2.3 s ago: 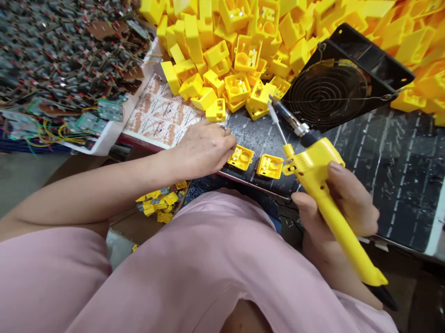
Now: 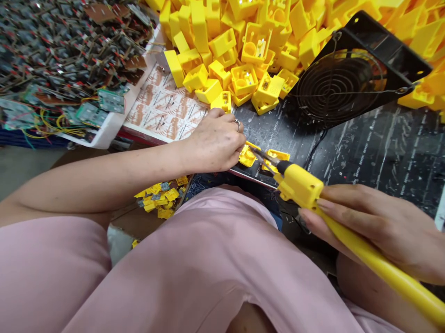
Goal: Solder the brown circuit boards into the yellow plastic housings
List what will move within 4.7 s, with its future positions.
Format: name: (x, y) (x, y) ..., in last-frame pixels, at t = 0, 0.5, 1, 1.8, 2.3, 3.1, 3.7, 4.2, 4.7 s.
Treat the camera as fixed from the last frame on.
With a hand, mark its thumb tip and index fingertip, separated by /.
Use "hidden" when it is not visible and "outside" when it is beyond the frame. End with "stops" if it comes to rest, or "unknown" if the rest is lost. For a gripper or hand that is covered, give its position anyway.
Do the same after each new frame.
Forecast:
yellow soldering gun: (302, 187) (379, 175) (324, 151) (294, 139) (318, 141) (343, 152) (329, 153) (304, 145) (304, 141)
yellow plastic housing: (248, 154) (247, 154) (157, 171) hidden hidden hidden hidden hidden hidden
yellow plastic housing: hidden (226, 140) (136, 175) hidden hidden hidden hidden hidden hidden
yellow plastic housing: (276, 160) (276, 160) (276, 160) (265, 158) (275, 155) (286, 161) (281, 164) (263, 157) (265, 158)
yellow plastic housing: (221, 102) (221, 102) (221, 102) (231, 144) (242, 127) (239, 197) (247, 152) (242, 153) (242, 153)
left hand: (236, 149)/(229, 151) (232, 138)/(238, 127) (190, 169)/(198, 147) (236, 153)/(240, 135) (236, 138)/(251, 115) (238, 196)/(253, 185) (245, 167)/(254, 140) (145, 42)/(149, 45) unknown
right hand: (300, 210)/(301, 207) (294, 188)/(311, 163) (286, 172)/(286, 165) (259, 169)/(265, 151) (267, 167)/(281, 151) (277, 172)/(295, 157) (275, 172)/(293, 152) (273, 158)/(276, 146) (276, 157)/(276, 149)

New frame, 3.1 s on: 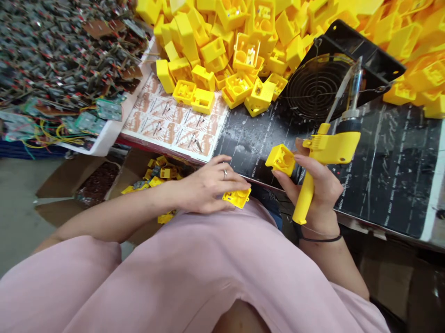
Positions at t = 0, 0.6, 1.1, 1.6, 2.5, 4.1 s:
yellow soldering gun: (334, 148) (321, 150) (297, 143) (297, 139) (290, 141) hidden
yellow plastic housing: (281, 159) (277, 162) (259, 156) (261, 157) (259, 157) (262, 155)
yellow plastic housing: (237, 196) (244, 152) (239, 153) stops
left hand: (236, 195)/(250, 183) (241, 167)/(250, 140) (142, 49)/(146, 52) unknown
right hand: (273, 170)/(289, 155) (272, 170)/(287, 150) (269, 157)/(270, 144) (272, 156)/(270, 148) (267, 157)/(266, 153) unknown

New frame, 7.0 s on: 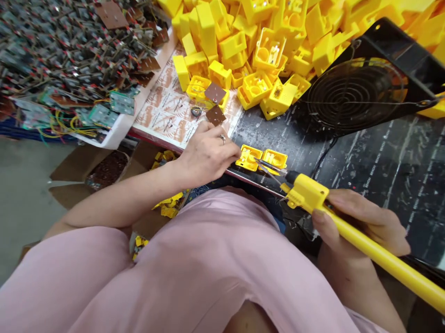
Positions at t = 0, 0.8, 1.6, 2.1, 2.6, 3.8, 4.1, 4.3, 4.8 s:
yellow soldering gun: hidden (284, 189) (313, 184) (357, 174) (327, 157) (300, 148) (303, 146) (303, 146) (324, 150)
yellow plastic housing: (249, 157) (250, 156) (250, 159) (249, 158) (180, 168) hidden hidden hidden hidden
yellow plastic housing: (218, 99) (218, 99) (218, 99) (218, 99) (218, 99) (230, 104) (247, 133) (246, 146) (245, 156)
brown circuit board: (216, 116) (216, 116) (216, 116) (216, 116) (216, 116) (216, 116) (216, 116) (216, 116) (226, 119)
left hand: (235, 151)/(234, 158) (233, 158)/(230, 160) (232, 158)/(230, 161) (236, 153)/(235, 153) (211, 164)/(215, 135) (229, 119)/(239, 96) (238, 129)/(255, 128) (242, 141)/(261, 135) (230, 124)/(233, 115)

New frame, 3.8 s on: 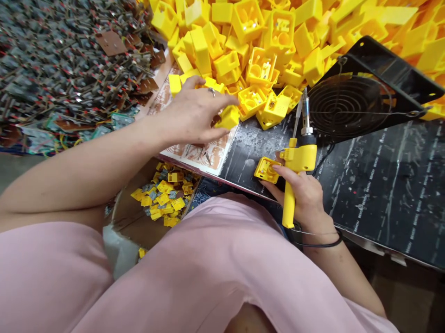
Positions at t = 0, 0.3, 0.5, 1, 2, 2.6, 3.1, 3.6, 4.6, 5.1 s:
yellow soldering gun: (299, 157) (301, 156) (302, 156) (323, 160) (281, 112) (281, 137) (309, 156) (296, 198) (297, 190) hidden
yellow plastic housing: (228, 117) (246, 144) (245, 157) (245, 167) stops
brown circuit board: (214, 128) (214, 128) (214, 128) (223, 131) (243, 137) (238, 143) hidden hidden hidden hidden
left hand: (228, 132)/(236, 109) (237, 141)/(253, 138) (242, 152)/(260, 144) (229, 138)/(231, 127) (212, 125)/(223, 121) (237, 128)/(245, 135) (230, 162)/(231, 164) (236, 157)/(234, 157) (234, 157)/(232, 157) (238, 155)/(236, 158)
right hand: (266, 179)/(271, 168) (266, 177)/(274, 165) (266, 178)/(274, 165) (272, 184)/(288, 165) (250, 141)/(252, 132) (238, 168)/(249, 148) (268, 185)/(273, 173) (291, 210)/(309, 201) (296, 212)/(308, 205) unknown

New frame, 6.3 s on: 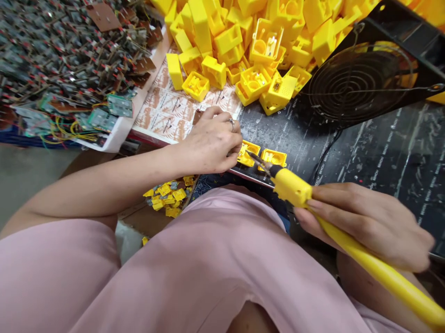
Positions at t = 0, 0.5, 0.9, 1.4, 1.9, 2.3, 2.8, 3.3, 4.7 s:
yellow soldering gun: (292, 188) (312, 184) (300, 160) (289, 137) (309, 155) (328, 174) (289, 176) (304, 178) (314, 183)
yellow plastic housing: (273, 160) (273, 160) (273, 160) (259, 156) (252, 151) stops
yellow plastic housing: (248, 154) (245, 154) (245, 154) (245, 154) (233, 151) hidden hidden hidden (238, 154)
brown circuit board: (199, 117) (199, 112) (199, 108) (199, 104) hidden hidden hidden hidden hidden
left hand: (236, 150)/(232, 154) (233, 137)/(239, 120) (222, 120)/(212, 117) (218, 109)/(214, 112) (233, 140)/(233, 145) (243, 137)/(239, 143) (243, 138)/(238, 143) (243, 139)/(238, 144) (240, 143)/(239, 153)
right hand: (297, 210)/(301, 213) (312, 205)/(333, 193) unknown

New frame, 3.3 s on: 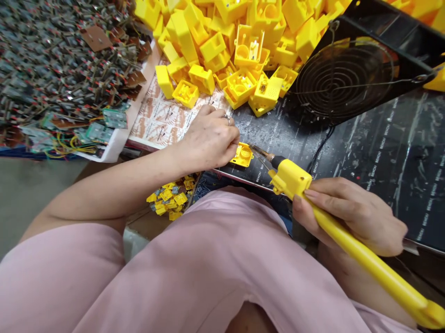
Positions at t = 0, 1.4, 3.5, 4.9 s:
yellow soldering gun: (292, 179) (305, 183) (320, 169) (333, 130)
yellow plastic housing: hidden (230, 157) (219, 151) hidden
left hand: (234, 142)/(230, 147) (230, 147)/(230, 157) (225, 148)/(244, 125) (235, 145)/(239, 119)
right hand: (294, 194)/(302, 201) (307, 198)/(343, 182) (322, 179)/(355, 167) (278, 163)/(284, 147)

